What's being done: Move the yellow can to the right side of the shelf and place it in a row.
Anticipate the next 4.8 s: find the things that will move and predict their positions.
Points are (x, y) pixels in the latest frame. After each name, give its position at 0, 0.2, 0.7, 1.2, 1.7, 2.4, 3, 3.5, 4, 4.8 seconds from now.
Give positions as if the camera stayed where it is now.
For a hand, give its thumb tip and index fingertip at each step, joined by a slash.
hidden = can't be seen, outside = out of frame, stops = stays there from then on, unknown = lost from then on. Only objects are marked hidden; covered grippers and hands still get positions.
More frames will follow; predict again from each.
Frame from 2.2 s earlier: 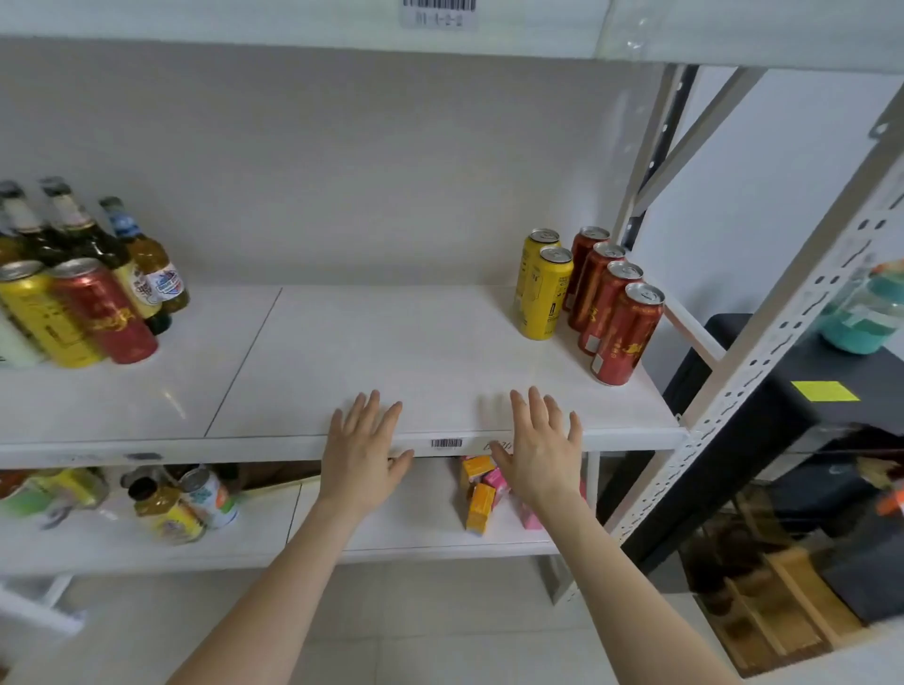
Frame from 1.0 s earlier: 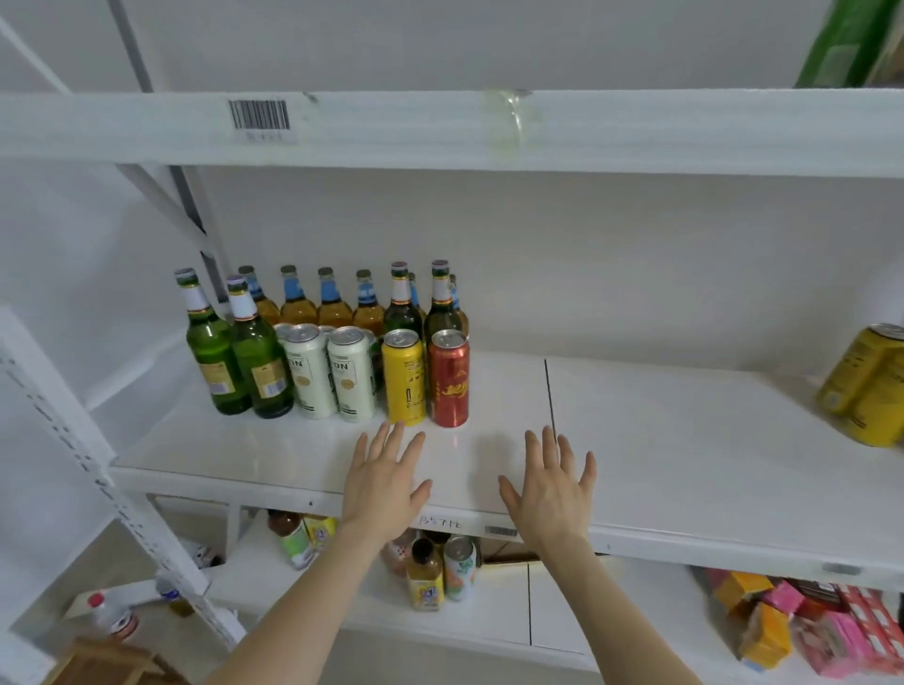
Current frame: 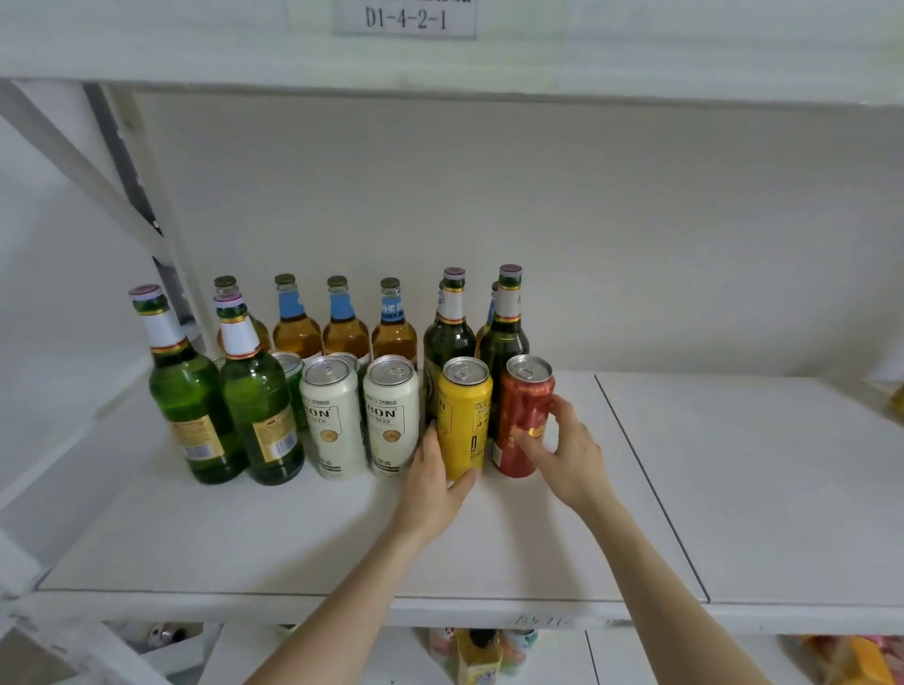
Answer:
yellow can: (463, 417) (463, 415) (469, 439) (429, 506) (400, 564) (722, 622) outside outside outside outside
red can: (523, 415) (522, 416) (533, 432) (552, 503) (590, 572) outside outside outside outside outside
left hand: (477, 466)/(436, 419) (481, 451)/(446, 418) (494, 478)/(458, 423) (467, 537)/(433, 485) (441, 600)/(412, 523) (766, 663)/(668, 566) outside outside outside outside
right hand: (515, 431)/(542, 398) (510, 425)/(525, 400) (522, 432)/(532, 412) (548, 474)/(555, 458) (585, 531)/(593, 518) outside outside outside outside outside

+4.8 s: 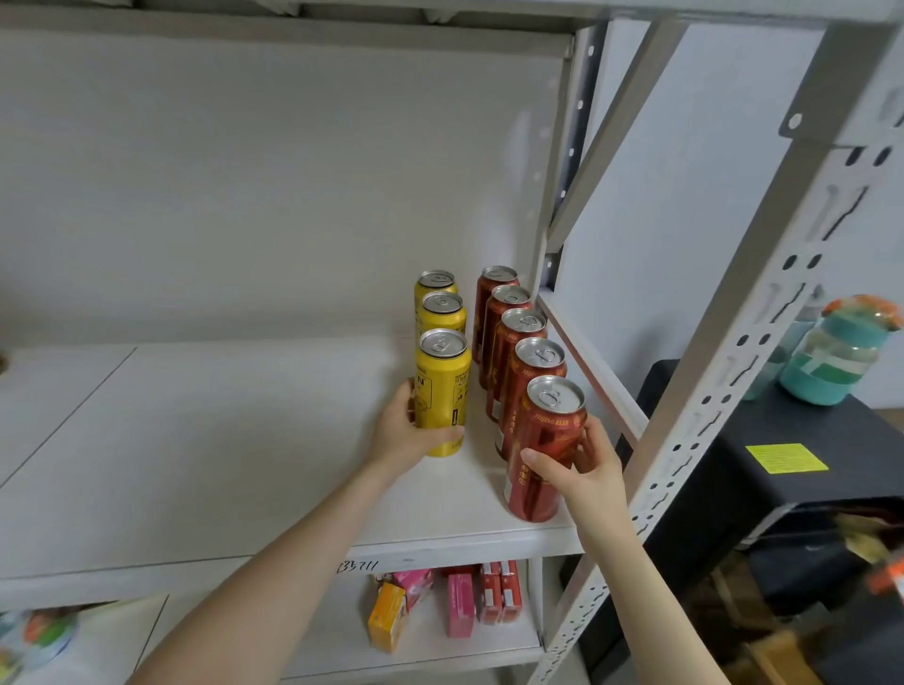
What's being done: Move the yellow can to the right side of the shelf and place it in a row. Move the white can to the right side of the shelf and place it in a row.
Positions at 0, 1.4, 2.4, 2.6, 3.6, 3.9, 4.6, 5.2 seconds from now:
left hand: (466, 434)/(437, 387) (443, 431)/(425, 388) (357, 495)/(348, 443) (325, 557)/(317, 485) outside outside outside outside
right hand: (524, 460)/(549, 416) (532, 476)/(556, 430) (524, 520)/(580, 460) (494, 574)/(546, 493) outside/(55, 560) outside outside outside

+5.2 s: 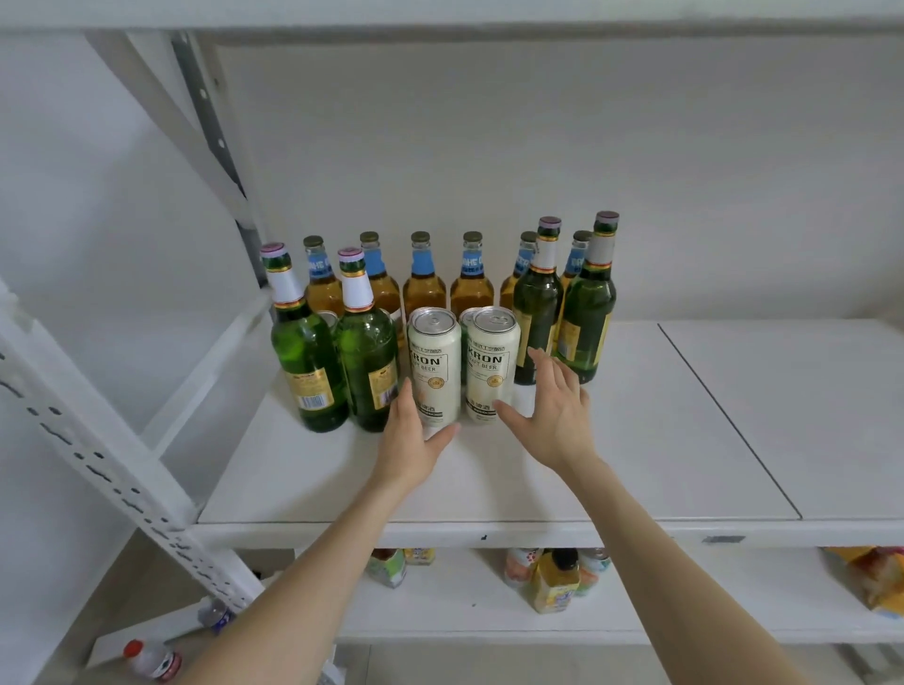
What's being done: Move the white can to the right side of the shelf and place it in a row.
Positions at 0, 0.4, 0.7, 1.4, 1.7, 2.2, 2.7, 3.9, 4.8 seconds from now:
white beer can: (435, 367) (434, 362) (443, 374) (415, 446) (398, 479) (487, 509) (778, 556) outside outside
white beer can: (490, 364) (490, 364) (495, 367) (526, 435) (532, 467) (642, 517) outside outside outside
left hand: (459, 422)/(414, 369) (454, 397)/(431, 377) (467, 407)/(434, 372) (442, 473)/(422, 440) (426, 507)/(411, 469) (518, 547)/(498, 489) (822, 602)/(747, 527) outside outside
right hand: (496, 400)/(532, 352) (477, 372)/(494, 346) (481, 378)/(497, 346) (518, 413)/(521, 401) (524, 439)/(528, 425) (630, 479)/(628, 464) outside/(875, 493) outside outside

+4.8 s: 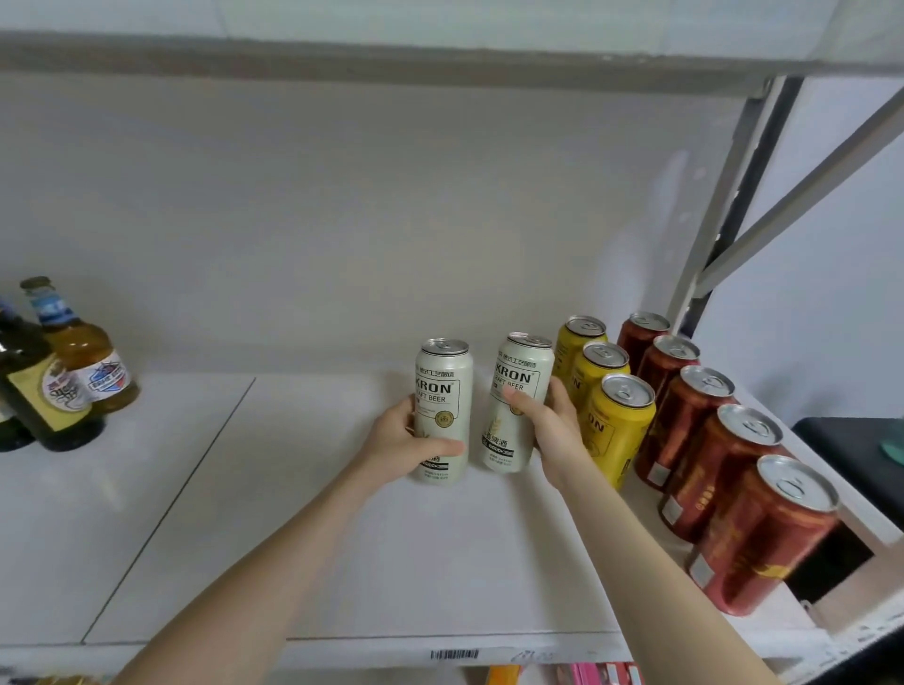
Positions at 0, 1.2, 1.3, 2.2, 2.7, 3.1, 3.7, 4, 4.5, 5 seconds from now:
white beer can: (442, 410) (445, 401) (444, 400) (488, 439) (525, 437) (519, 416) (518, 402) stops
white beer can: (516, 403) (510, 377) (512, 377) (512, 354) stops
left hand: (462, 449)/(446, 410) (461, 441)/(444, 399) (460, 443)/(443, 399) (483, 512)/(465, 456) (512, 508)/(499, 460) (508, 482)/(497, 437) (506, 468)/(495, 423) (502, 471)/(494, 427) (462, 475)/(454, 443) (383, 585)/(378, 530)
right hand: (500, 389)/(519, 373) (492, 379)/(521, 355) (496, 384)/(530, 361) (483, 459)/(500, 425) (518, 449)/(532, 423) (513, 429)/(528, 404) (514, 417)/(527, 392) (514, 420)/(528, 397) (523, 457)/(552, 438) (504, 590)/(541, 529)

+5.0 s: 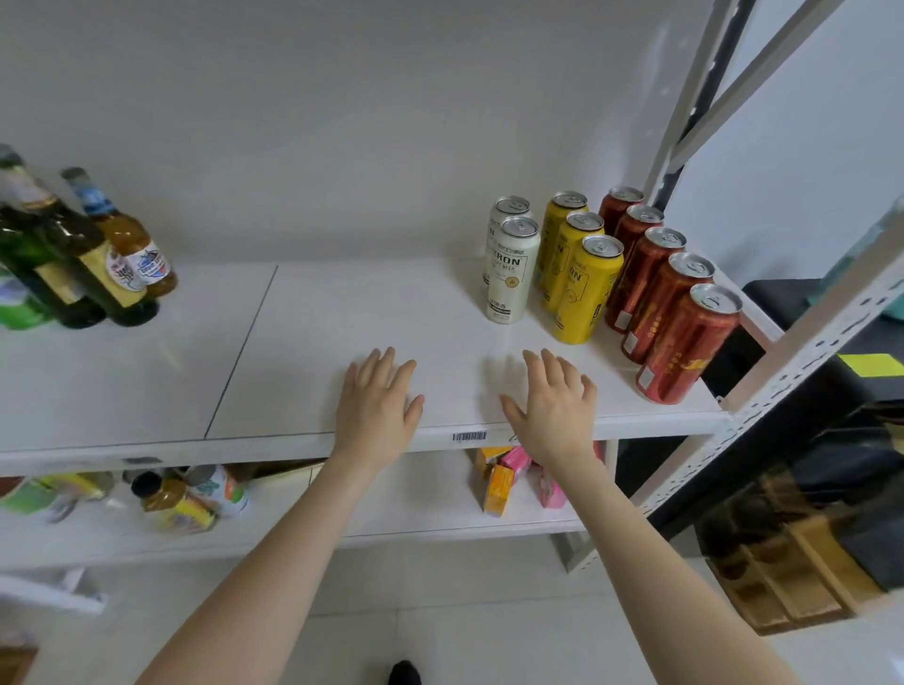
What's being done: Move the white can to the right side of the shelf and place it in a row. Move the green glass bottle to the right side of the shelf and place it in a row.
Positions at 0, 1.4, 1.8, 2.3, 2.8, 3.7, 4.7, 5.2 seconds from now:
left hand: (416, 395)/(408, 362) outside outside outside outside outside outside outside
right hand: (504, 392)/(531, 354) (75, 393)/(122, 350) outside outside outside outside outside outside

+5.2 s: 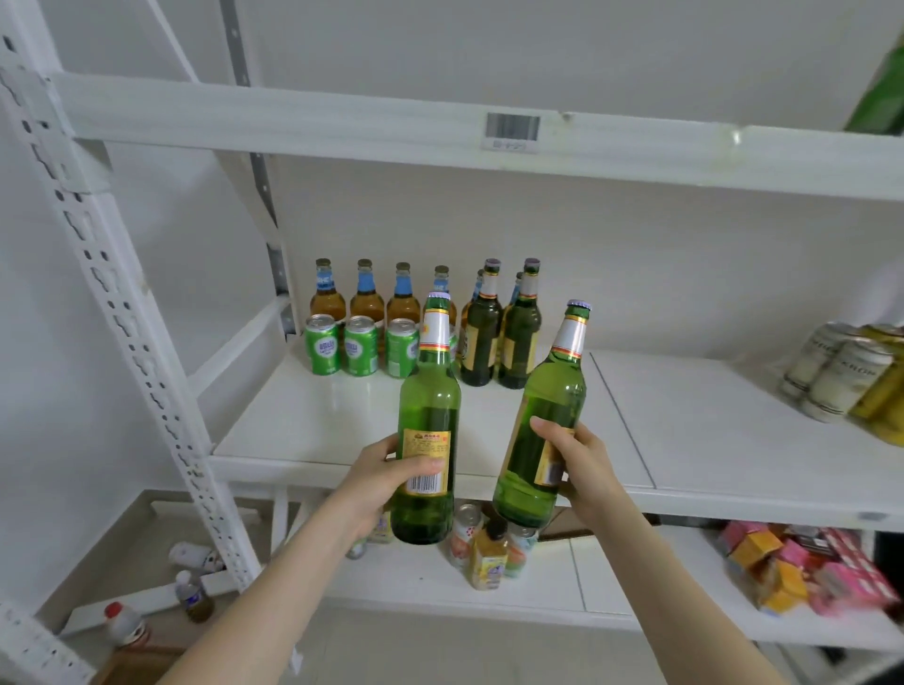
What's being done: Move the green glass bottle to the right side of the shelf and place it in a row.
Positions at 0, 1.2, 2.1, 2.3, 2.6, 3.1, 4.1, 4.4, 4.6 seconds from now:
green glass bottle: (428, 434) (778, 405) (784, 373) (767, 361) (766, 354) (755, 356) (743, 362) (797, 378) (822, 382)
green glass bottle: (545, 427) outside (888, 364) (866, 350) (850, 338) (825, 336) (874, 333) stops
left hand: (450, 473)/(436, 444) (793, 431)/(758, 416) (793, 403)/(766, 384) (778, 391)/(749, 371) (781, 385)/(748, 363) (769, 390)/(738, 365) (738, 422)/(719, 391) (775, 442)/(756, 408) (796, 446)/(774, 413)
right hand: (530, 425)/(534, 418) (847, 424)/(841, 416) (818, 379)/(814, 368) (797, 367)/(799, 356) (788, 355)/(783, 344) (764, 358)/(769, 343) (783, 398)/(784, 382) (803, 407)/(806, 386) (829, 408)/(830, 388)

